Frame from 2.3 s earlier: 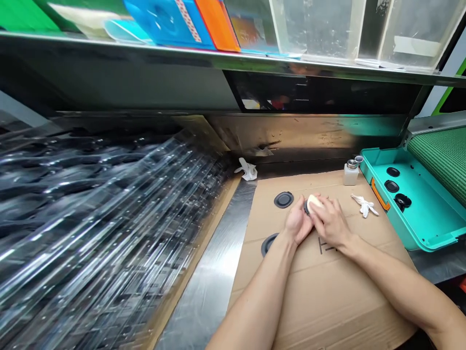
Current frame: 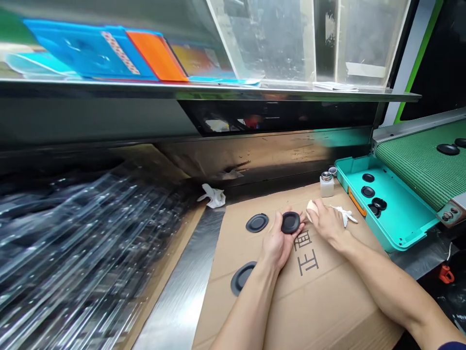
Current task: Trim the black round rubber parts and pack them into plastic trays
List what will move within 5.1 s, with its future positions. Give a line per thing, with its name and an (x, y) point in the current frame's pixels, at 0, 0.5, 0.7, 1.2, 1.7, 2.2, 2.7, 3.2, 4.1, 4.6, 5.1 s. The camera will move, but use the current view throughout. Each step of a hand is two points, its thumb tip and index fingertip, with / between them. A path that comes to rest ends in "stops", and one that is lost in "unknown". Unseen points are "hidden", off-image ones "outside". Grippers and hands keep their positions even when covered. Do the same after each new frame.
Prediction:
black round rubber part: (291, 223) (290, 223) (293, 229) (299, 238) (301, 238) (303, 239) (282, 229) (286, 220) (296, 226) (296, 227) (294, 239)
cream half-round sponge: (312, 208) (311, 212) (311, 212) (311, 212) (311, 212) (311, 212) (311, 212) (285, 228) (308, 211) (308, 213) (308, 215)
small white cloth: (345, 215) (324, 198) (307, 211) hidden hidden hidden hidden (349, 222) stops
left hand: (280, 212)/(291, 207) (285, 214)/(296, 210) (286, 216)/(301, 222) (291, 213)/(307, 233) unknown
right hand: (309, 210)/(312, 205) (328, 198)/(326, 202) (307, 211)/(304, 211) (301, 225)/(301, 230) (303, 227)/(304, 232) (303, 227)/(303, 231) (317, 208)/(319, 205) (291, 231)/(287, 219) (309, 224)/(307, 217) stops

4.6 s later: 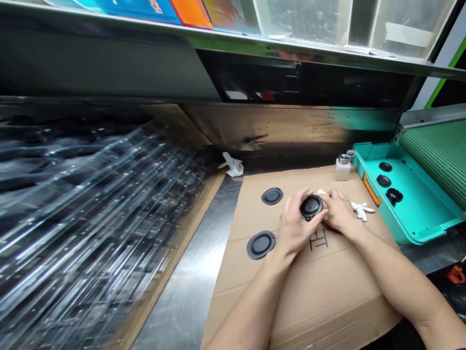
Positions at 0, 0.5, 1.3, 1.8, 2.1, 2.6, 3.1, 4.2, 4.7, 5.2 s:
black round rubber part: (312, 206) (306, 218) (266, 188) stops
black round rubber part: outside outside outside outside outside (303, 204) (309, 201) (306, 199) (308, 197) (304, 198)
cream half-round sponge: (322, 195) (322, 198) (322, 199) (324, 199) (324, 199) (326, 200) hidden (331, 201) (331, 201) hidden
small white cloth: (362, 210) (362, 210) (362, 210) (362, 210) (362, 210) (362, 210) (312, 201) (305, 206) (306, 205) (316, 194)
left hand: (325, 209)/(313, 189) (313, 228)/(306, 201) (272, 194)/(268, 174) outside/(456, 133) outside/(465, 142) (295, 193)/(311, 189) (298, 190)/(315, 189) (295, 190)/(310, 187) (298, 188)/(313, 187) (292, 189)/(307, 186)

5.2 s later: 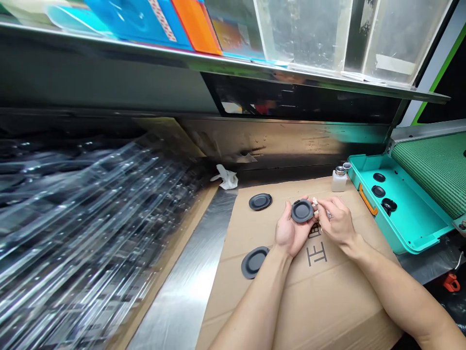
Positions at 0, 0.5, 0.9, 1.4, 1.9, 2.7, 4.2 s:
black round rubber part: (302, 211) (310, 213) (311, 209) (310, 213) (312, 212) (303, 210) (303, 215)
small white cloth: (315, 206) (314, 205) (315, 236) (318, 207) (318, 201) (343, 216) (319, 206)
left hand: (290, 202)/(305, 198) (302, 204)/(313, 196) (305, 206)/(317, 199) (303, 207)/(315, 199) (303, 205)/(314, 199) (297, 204)/(307, 196) (295, 207)/(316, 211)
right hand: (321, 207)/(314, 201) (315, 210)/(312, 213) (308, 219)/(304, 221) (318, 212)/(315, 214) (321, 208)/(318, 210) (301, 221)/(295, 213) (323, 205)/(318, 203)

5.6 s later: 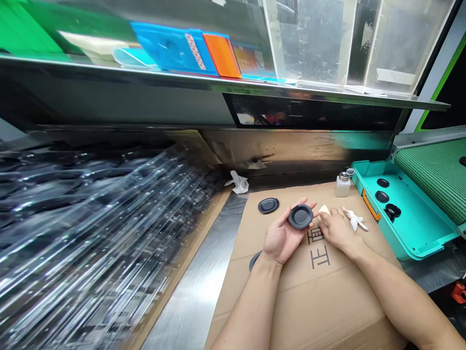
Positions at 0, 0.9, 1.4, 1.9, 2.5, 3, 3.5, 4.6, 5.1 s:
black round rubber part: (301, 217) (312, 219) (310, 219) (267, 258) (257, 253) stops
black round rubber part: (463, 160) (463, 160) (463, 160) (463, 160) (463, 160) (420, 173) (372, 187) (305, 215) (304, 223)
cream half-round sponge: (324, 211) (329, 208) (327, 210) (333, 217) (355, 211) hidden hidden (301, 222) (311, 215)
left hand: (292, 206)/(306, 199) (322, 222)/(302, 197) (315, 215)/(313, 218) (265, 248)/(263, 251) (296, 237)/(290, 218) outside/(453, 157) (376, 184)/(368, 177) (301, 208)/(313, 203) (304, 209)/(315, 207)

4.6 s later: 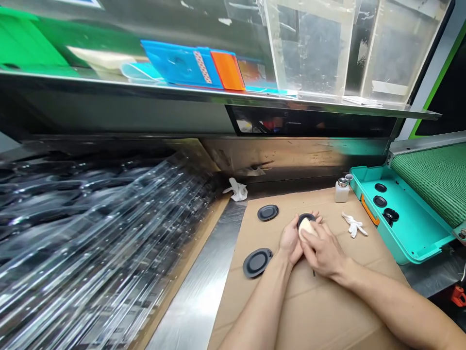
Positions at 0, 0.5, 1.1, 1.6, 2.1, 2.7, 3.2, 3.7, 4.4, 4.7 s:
black round rubber part: (306, 221) (304, 229) (309, 223) (300, 221) (312, 221) (306, 222) (311, 231) (317, 239) stops
cream half-round sponge: (306, 227) (315, 220) (316, 225) (332, 222) stops
small white cloth: (355, 227) (355, 227) (355, 227) (342, 215) (337, 210) (329, 204) (322, 223) hidden hidden hidden
left hand: (302, 214)/(313, 208) (304, 215)/(315, 212) (301, 215)/(311, 213) (291, 215)/(303, 206) (308, 213)/(319, 208) (301, 213)/(312, 210) (304, 217)/(321, 229) (316, 215)/(328, 238) (323, 218)/(328, 243) (324, 219)/(327, 244)
right hand: (308, 233)/(302, 224) (309, 233)/(303, 222) (309, 236)/(304, 223) (345, 216)/(343, 214) (316, 226)/(315, 227) (330, 210)/(328, 210) (319, 223)/(315, 227) (321, 229)/(321, 233) (325, 232)/(324, 237) (326, 232)/(325, 237)

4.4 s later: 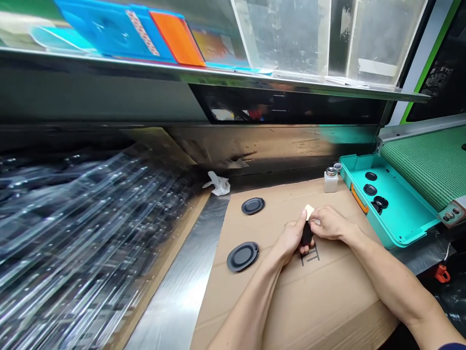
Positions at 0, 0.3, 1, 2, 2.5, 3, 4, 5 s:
black round rubber part: (306, 233) (307, 232) (293, 224) (296, 217) (299, 213) (283, 214) (285, 215) (294, 219)
small white cloth: hidden hidden hidden (294, 219) (295, 219) (311, 217) (337, 215) (337, 215)
left hand: (309, 210)/(316, 235) (310, 211)/(315, 236) (288, 213)/(307, 220) (289, 209)/(300, 201) (293, 209)/(305, 203) (268, 208)/(284, 202) (275, 210)/(289, 202) (300, 213)/(298, 214)
right hand: (313, 223)/(312, 229) (314, 224)/(313, 229) (320, 204)/(319, 210) (298, 223)/(292, 219) (300, 218)/(297, 220) (310, 216)/(312, 212) (309, 217)/(308, 213) (306, 222)/(307, 215)

